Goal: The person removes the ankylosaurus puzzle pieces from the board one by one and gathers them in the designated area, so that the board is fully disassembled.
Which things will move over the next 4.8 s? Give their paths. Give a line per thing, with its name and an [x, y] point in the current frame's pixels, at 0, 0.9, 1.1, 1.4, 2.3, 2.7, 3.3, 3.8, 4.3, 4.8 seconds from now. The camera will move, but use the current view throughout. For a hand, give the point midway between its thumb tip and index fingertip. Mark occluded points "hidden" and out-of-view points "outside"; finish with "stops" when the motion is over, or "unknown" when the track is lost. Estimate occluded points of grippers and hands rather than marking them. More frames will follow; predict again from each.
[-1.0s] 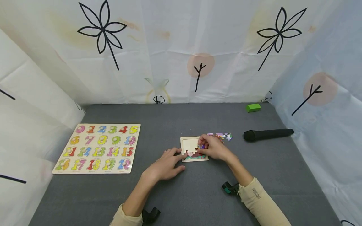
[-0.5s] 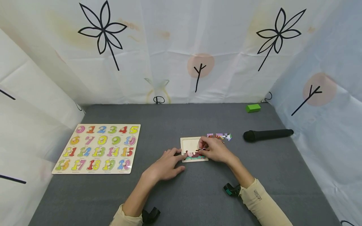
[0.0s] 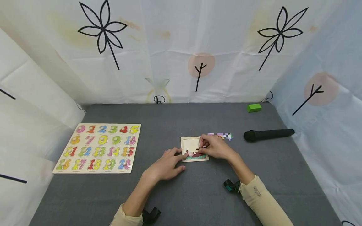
purple and brown puzzle piece: [201, 148] [203, 146] [204, 146] [211, 146] [231, 142] stops
right hand: [200, 151] [200, 149] [201, 148] [209, 149] [228, 143] [229, 143] [230, 143] [224, 145] [211, 148] [196, 149]

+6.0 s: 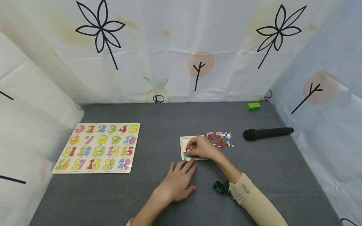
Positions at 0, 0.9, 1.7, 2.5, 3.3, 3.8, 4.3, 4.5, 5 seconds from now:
teal corner puzzle piece with dark red tip: [187, 154] [188, 153] [201, 152] [215, 153] stops
right hand: [186, 154] [185, 153] [201, 150] [212, 151] [210, 152] [209, 152] [199, 152] [194, 153] [191, 156]

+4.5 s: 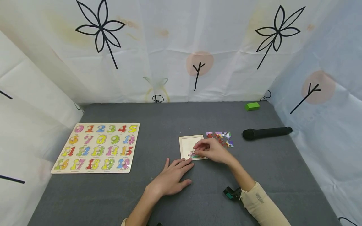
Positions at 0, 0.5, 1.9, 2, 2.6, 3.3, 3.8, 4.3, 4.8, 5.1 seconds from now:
red, white and teal puzzle piece: [193, 154] [193, 154] [201, 153] [204, 151] [220, 151] [221, 153] [221, 153] hidden hidden hidden
right hand: [194, 153] [190, 156] [200, 154] [202, 154] [219, 150] [221, 151] [220, 151] [210, 153] [200, 153] [199, 154]

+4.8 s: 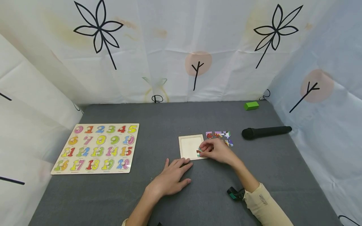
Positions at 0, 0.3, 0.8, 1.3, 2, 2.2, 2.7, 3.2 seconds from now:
teal corner puzzle piece with red patch: [200, 153] [200, 152] [201, 151] [206, 152] [228, 150] [231, 150] stops
right hand: [200, 153] [199, 153] [199, 153] [204, 153] [225, 149] [228, 149] [230, 149] [230, 150]

